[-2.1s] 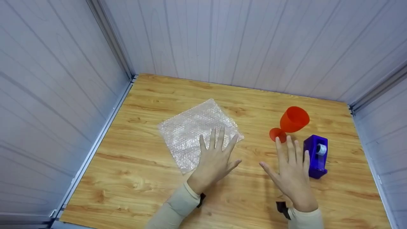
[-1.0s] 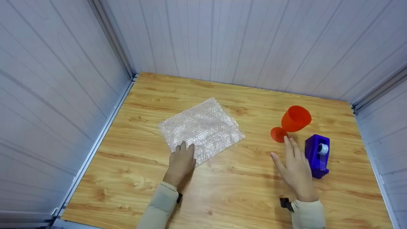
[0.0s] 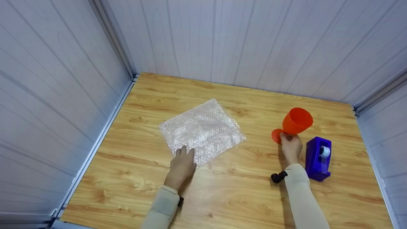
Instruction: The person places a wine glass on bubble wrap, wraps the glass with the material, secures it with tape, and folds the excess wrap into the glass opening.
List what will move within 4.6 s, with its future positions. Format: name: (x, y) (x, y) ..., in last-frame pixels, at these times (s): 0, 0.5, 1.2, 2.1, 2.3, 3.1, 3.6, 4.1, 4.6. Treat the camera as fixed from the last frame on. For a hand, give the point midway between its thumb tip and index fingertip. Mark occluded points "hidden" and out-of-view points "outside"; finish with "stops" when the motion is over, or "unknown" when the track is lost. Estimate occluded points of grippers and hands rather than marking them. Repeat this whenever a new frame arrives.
orange plastic wine glass: (294, 125) (288, 113) (302, 126) (288, 129) (270, 125) (216, 133) stops
bubble wrap sheet: (202, 135) (204, 133) (226, 138) (242, 144) stops
left hand: (192, 156) (192, 156) (205, 153) (218, 156) (212, 155) (197, 152) (199, 139) (206, 133) (209, 131)
right hand: (281, 133) (276, 122) (288, 136) (273, 144) (255, 144) (212, 150) stops

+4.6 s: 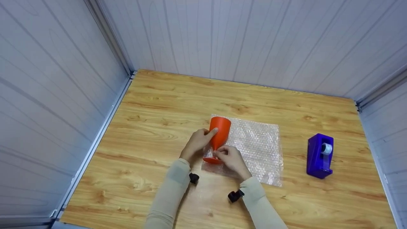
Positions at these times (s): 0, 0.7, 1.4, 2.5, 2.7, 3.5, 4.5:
orange plastic wine glass: (219, 137) (219, 138) (223, 139) (228, 139) (229, 140) (233, 140) (237, 141)
bubble wrap sheet: (243, 149) (243, 149) (244, 150) (247, 149) (248, 149) (250, 149) (251, 149)
left hand: (213, 132) (214, 130) (217, 130) (218, 130) (220, 129) (225, 129) (230, 130)
right hand: (213, 151) (221, 135) (226, 135) (231, 135) (232, 135) (236, 137) (240, 139)

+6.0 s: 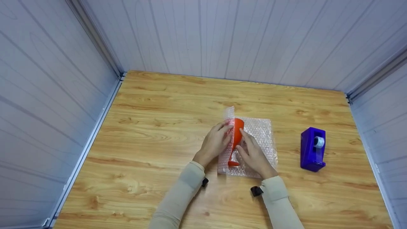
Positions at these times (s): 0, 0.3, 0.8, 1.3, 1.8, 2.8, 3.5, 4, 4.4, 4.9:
left hand: (230, 129) (231, 129) (232, 129) (230, 129) (232, 130) (232, 128) (235, 130) (237, 131) stops
right hand: (236, 137) (233, 137) (235, 136) (237, 136) (239, 137) (239, 136) (242, 138) (244, 139) (246, 139) (248, 138)

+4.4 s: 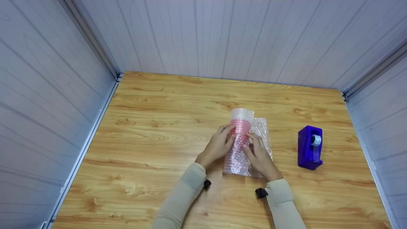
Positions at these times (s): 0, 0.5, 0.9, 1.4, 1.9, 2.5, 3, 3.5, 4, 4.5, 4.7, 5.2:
left hand: (233, 129) (235, 130) (236, 130) (237, 130) (236, 131) (237, 130) (234, 129) (235, 129) (239, 131) (242, 132) stops
right hand: (243, 138) (245, 137) (245, 136) (246, 136) (247, 137) (247, 135) (248, 136) stops

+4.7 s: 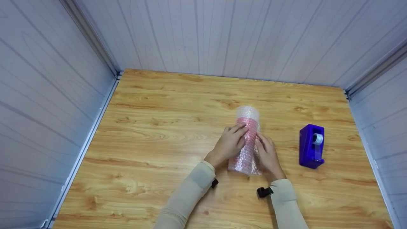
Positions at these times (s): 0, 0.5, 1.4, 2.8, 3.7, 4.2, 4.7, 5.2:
orange plastic wine glass: (246, 139) (247, 139) (248, 139) (248, 141) (243, 145) (241, 148) stops
bubble wrap sheet: (246, 141) (247, 141) (247, 141) (248, 143) (243, 147) (241, 150) stops
left hand: (245, 131) (246, 131) (246, 132) (243, 134) (236, 137) (234, 141) (237, 139) (242, 138)
right hand: (255, 135) (252, 134) (253, 136) (255, 135) (254, 138) (248, 141) (243, 146) (243, 147)

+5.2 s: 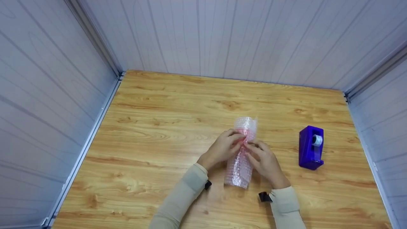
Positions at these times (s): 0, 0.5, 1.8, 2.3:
right hand: (243, 148) (247, 148) (317, 151) (317, 153)

